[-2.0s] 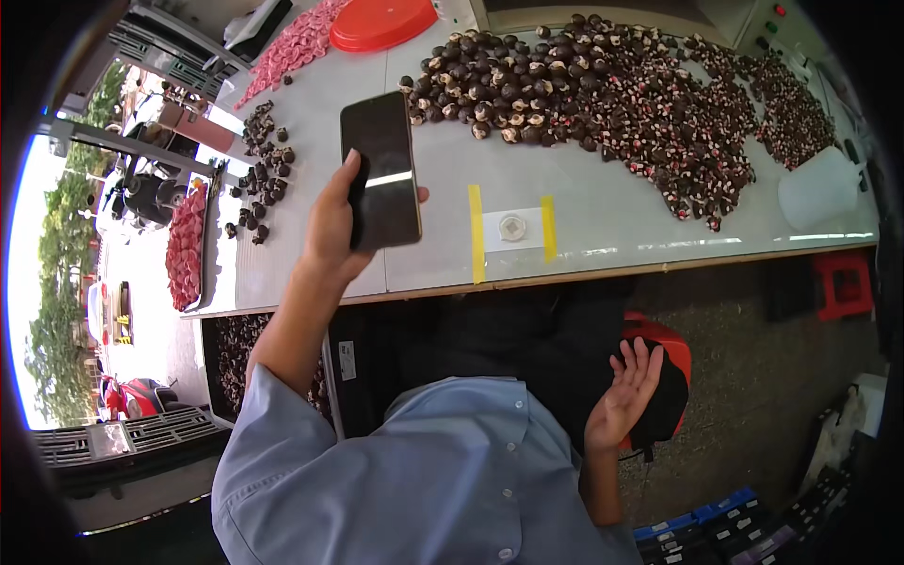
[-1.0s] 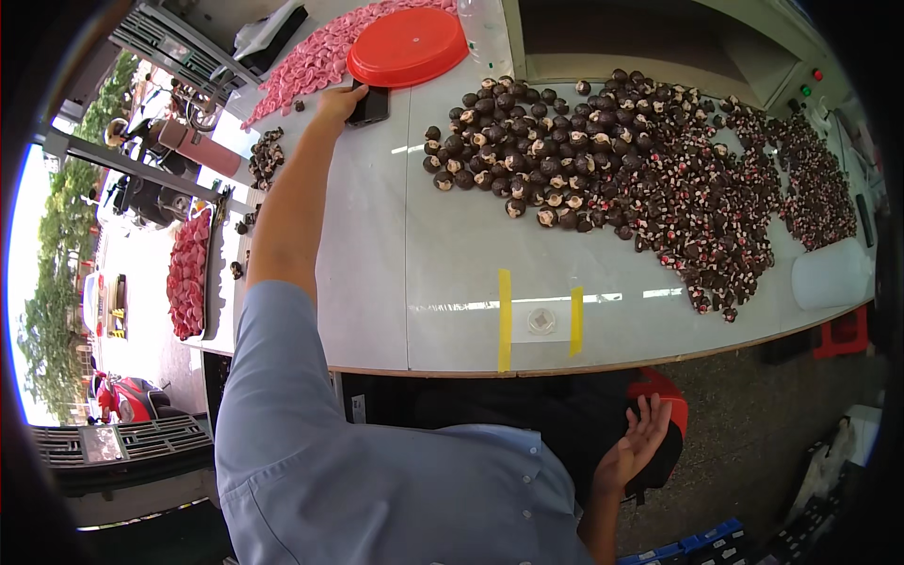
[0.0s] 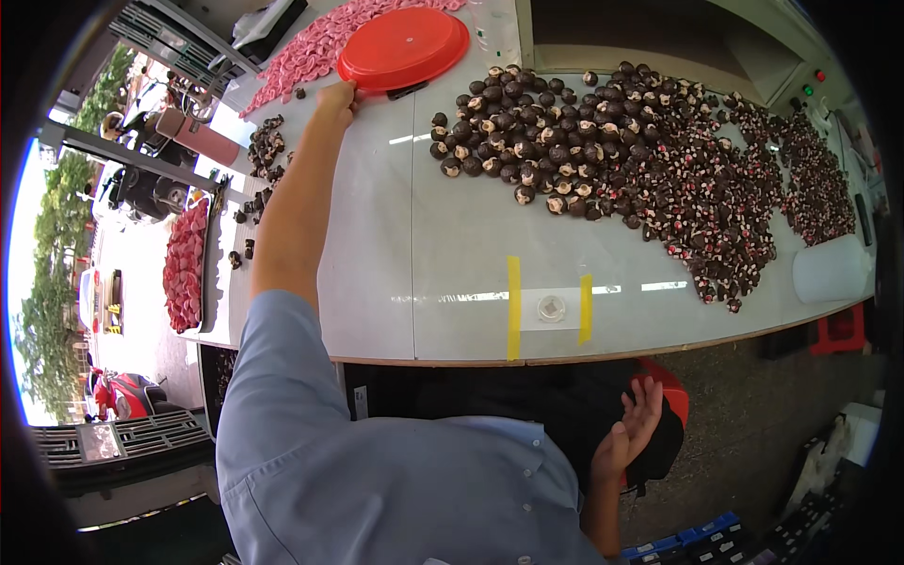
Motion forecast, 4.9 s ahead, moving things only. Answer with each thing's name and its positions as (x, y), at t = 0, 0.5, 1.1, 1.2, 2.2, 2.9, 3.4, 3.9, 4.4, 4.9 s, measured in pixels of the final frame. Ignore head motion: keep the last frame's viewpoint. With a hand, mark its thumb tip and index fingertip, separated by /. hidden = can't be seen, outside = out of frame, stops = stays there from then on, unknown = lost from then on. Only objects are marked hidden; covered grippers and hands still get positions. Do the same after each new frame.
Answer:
red round plastic tray: (404, 51) (395, 69) stops
brown figurine head: hidden hidden hidden hidden (492, 257) (493, 259) (496, 273) (504, 287) (501, 289) (503, 295)
small brown and red figurine body: hidden hidden hidden hidden (689, 274) (655, 281) (655, 295) (600, 314) (569, 314) (566, 313)
left hand: (353, 78)/(356, 80) (335, 94)/(338, 100) (497, 218)/(481, 191) (526, 210)/(502, 183) (501, 265)/(501, 253) (499, 274)/(503, 251) (498, 291)/(505, 264) (508, 305)/(518, 278) (508, 306)/(518, 286) (511, 312)/(516, 289)
right hand: (618, 420)/(659, 381) (617, 423)/(656, 380) (623, 409)/(647, 375) (618, 400)/(639, 371) (684, 274)/(696, 258) (649, 287)/(665, 258) (651, 300)/(658, 274) (609, 322)/(608, 294) (594, 320)/(580, 298) (590, 321)/(578, 297)

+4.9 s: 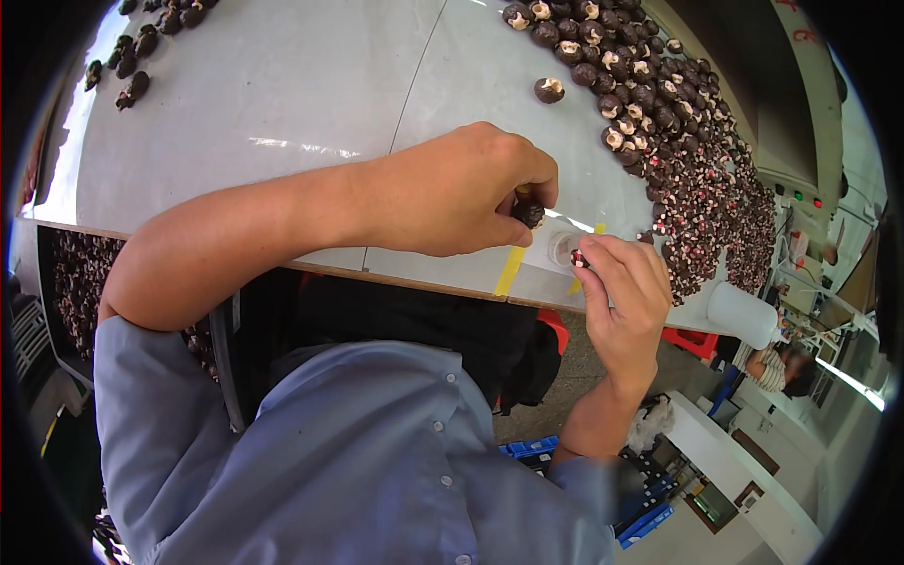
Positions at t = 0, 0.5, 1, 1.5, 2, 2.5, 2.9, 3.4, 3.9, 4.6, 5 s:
brown figurine head: (528, 212) (535, 226) (539, 240) (538, 240) (523, 260) (364, 54) (318, 29) (266, 6) stops
small brown and red figurine body: (579, 258) (596, 273) (571, 262) (562, 261) (552, 255) (376, 34) (326, 8) outside stops
brown figurine head: (548, 90) (548, 90) (548, 90) (548, 90) (548, 90) (548, 90) (548, 90) (544, 108) (514, 152) (522, 166) (527, 204)
small brown and red figurine body: (646, 237) (646, 237) (646, 237) (646, 237) (646, 237) (630, 227) (636, 229) (621, 236) (632, 243) (632, 255) (618, 267)
left hand: (520, 232)/(530, 204) (525, 247)/(536, 216) (523, 252)/(547, 226) (521, 259)/(548, 221) (504, 310)/(554, 249) (372, 79)/(368, 28) outside (515, 113)/(534, 93) (495, 172)/(506, 142) (508, 188)/(530, 153) (514, 224)/(527, 194)
right hand: (581, 267)/(588, 243) (580, 275)/(606, 257) (555, 263)/(584, 247) (548, 264)/(575, 247) (583, 268)/(616, 245) (639, 232)/(643, 236) (630, 226)/(643, 234) (612, 228)/(637, 220) (624, 250)/(640, 242) (620, 259)/(646, 241) (609, 274)/(631, 254)

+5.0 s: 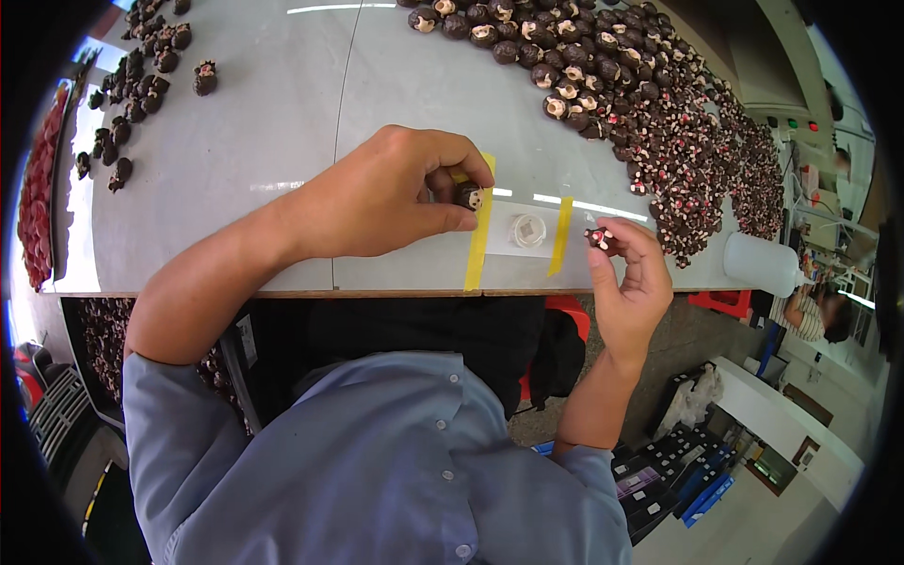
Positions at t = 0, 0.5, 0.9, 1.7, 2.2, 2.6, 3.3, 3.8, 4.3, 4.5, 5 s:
brown figurine head: (469, 196) (469, 202) (470, 208) (484, 233) (483, 232) (479, 243) (204, 76) (216, 71) stops
small brown and red figurine body: (599, 239) (555, 240) (549, 238) (520, 245) (511, 246) (502, 249) (208, 63) (228, 56) stops
brown figurine head: hidden hidden hidden hidden hidden hidden hidden (423, 25) (435, 146) (450, 167) (466, 198)
small brown and red figurine body: hidden hidden hidden hidden hidden hidden (627, 180) (626, 202) (601, 226) (582, 243) (552, 238)
left hand: (467, 219)/(478, 186) (472, 225)/(479, 195) (474, 227)/(484, 196) (474, 256)/(492, 220) (472, 251)/(490, 215) (475, 274)/(507, 202) (227, 85)/(193, 60) (432, 46)/(425, 14) (435, 173)/(453, 135) (451, 190)/(466, 150) (456, 220)/(478, 186)
right hand: (594, 247)/(611, 221) (564, 249)/(566, 224) (555, 246)/(555, 221) (518, 256)/(537, 234) (508, 253)/(523, 234) (495, 257)/(511, 234) (619, 190)/(644, 182) (616, 203)/(628, 191) (593, 237)/(606, 210) (580, 252)/(590, 223) (559, 247)/(556, 220)

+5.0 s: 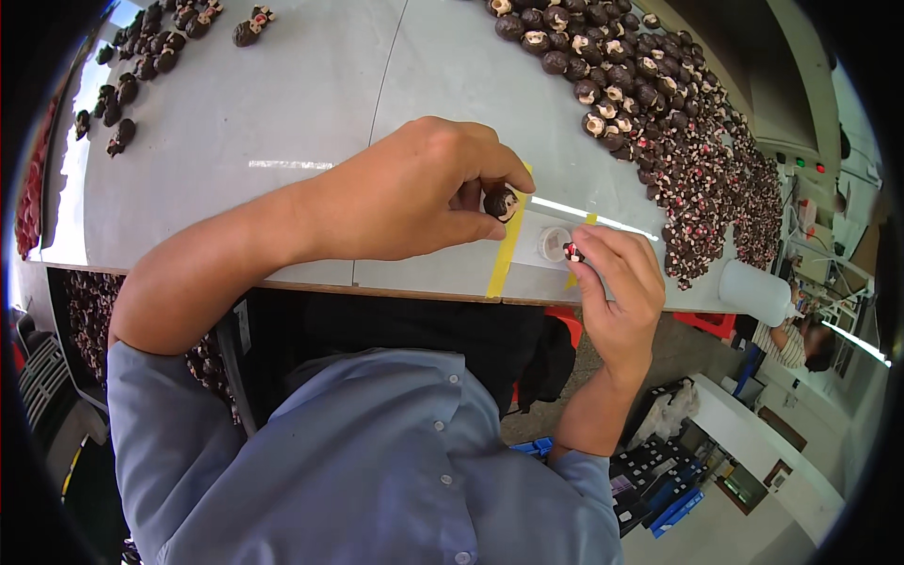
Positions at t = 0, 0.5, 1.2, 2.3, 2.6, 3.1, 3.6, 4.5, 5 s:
brown figurine head: (500, 203) (501, 215) (503, 246) (492, 262) (493, 263) (496, 275) (464, 232) (270, 27) (287, 22)
small brown and red figurine body: (573, 251) (573, 252) (532, 262) (519, 263) (518, 269) (520, 267) (476, 203) hidden hidden
left hand: (487, 224)/(513, 193) (488, 238)/(510, 203) (497, 276)/(509, 235) (495, 304)/(563, 221) (492, 291)/(568, 214) (487, 338)/(560, 237) (463, 271)/(497, 195) (282, 33)/(256, 2) outside
right hand: (577, 261)/(581, 235) (577, 260)/(579, 233) (528, 268)/(551, 251) (515, 272)/(546, 250) (511, 278)/(537, 254) (526, 283)/(576, 201) (574, 262)/(642, 206) (598, 197)/(671, 201) (616, 218)/(682, 211)

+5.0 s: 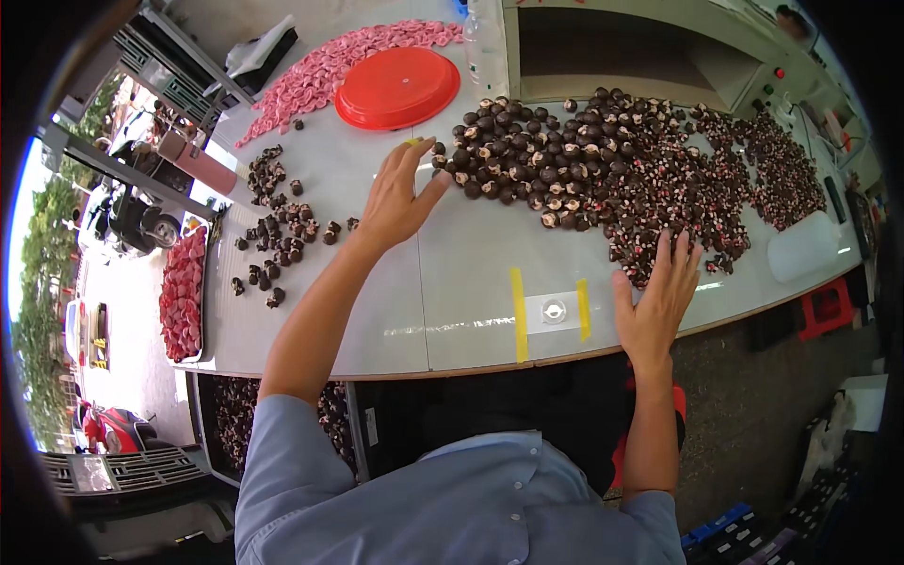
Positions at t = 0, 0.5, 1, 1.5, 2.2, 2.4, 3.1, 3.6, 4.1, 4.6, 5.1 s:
brown figurine head: hidden hidden hidden hidden (527, 259) (527, 265) (489, 292) (496, 306) (498, 311) (509, 322) (511, 323)
small brown and red figurine body: hidden hidden hidden (628, 275) (605, 288) (612, 290) (597, 309) (569, 312) (563, 312) (533, 324) (520, 321)
left hand: (447, 177)/(430, 139) (509, 176)/(491, 146) (544, 243)/(533, 189) (532, 253)/(537, 227) (510, 270)/(521, 254) (514, 273)/(524, 262) (500, 309)/(505, 286) (504, 325)/(510, 297) (507, 330)/(511, 304) (514, 343)/(516, 316) (513, 342)/(519, 317)
right hand: (620, 272)/(666, 231) (613, 270)/(656, 230) (595, 280)/(618, 238) (617, 286)/(631, 268) (597, 292)/(602, 280) (608, 292)/(612, 283) (599, 320)/(604, 292) (586, 318)/(579, 299) (581, 318)/(571, 298) (547, 338)/(547, 312) (534, 333)/(532, 312)

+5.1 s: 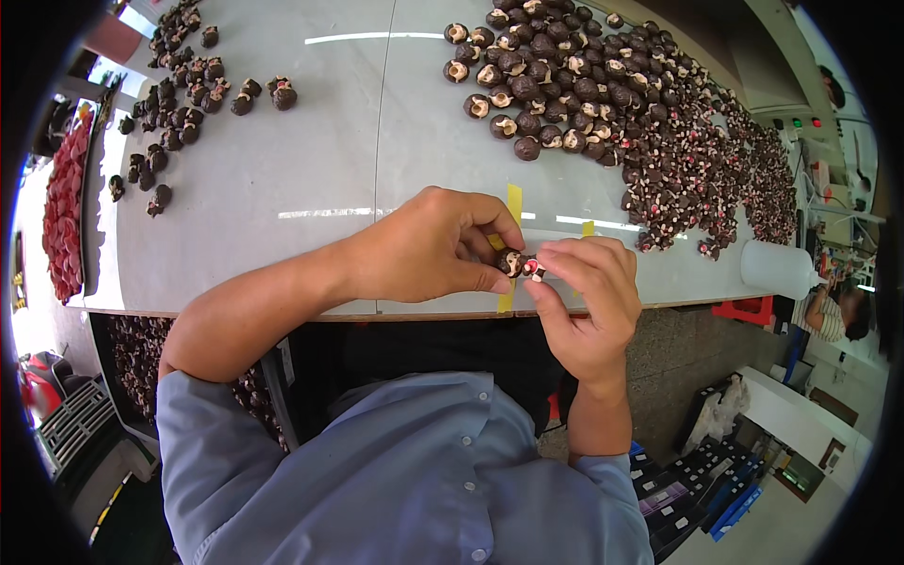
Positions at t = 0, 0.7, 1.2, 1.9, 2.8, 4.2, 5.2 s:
brown figurine head: (510, 263) (483, 259) (279, 127) stops
small brown and red figurine body: (534, 270) (497, 242) (276, 113) stops
brown figurine head: hidden hidden hidden (485, 142) (483, 222) (510, 256) (500, 268)
small brown and red figurine body: hidden hidden (640, 238) (628, 235) (576, 263) (532, 262) (522, 275)
left hand: (505, 287)/(510, 250) (485, 278)/(498, 228) (304, 135)/(257, 117) (476, 151)/(487, 129) (492, 254)/(500, 216) (504, 282)/(518, 243) (495, 295)/(534, 236)
right hand: (531, 279)/(546, 258) (577, 269)/(602, 248) (631, 246)/(650, 231) (625, 244)/(637, 230) (579, 271)/(581, 246) (530, 273)/(542, 249) (522, 282)/(534, 257)

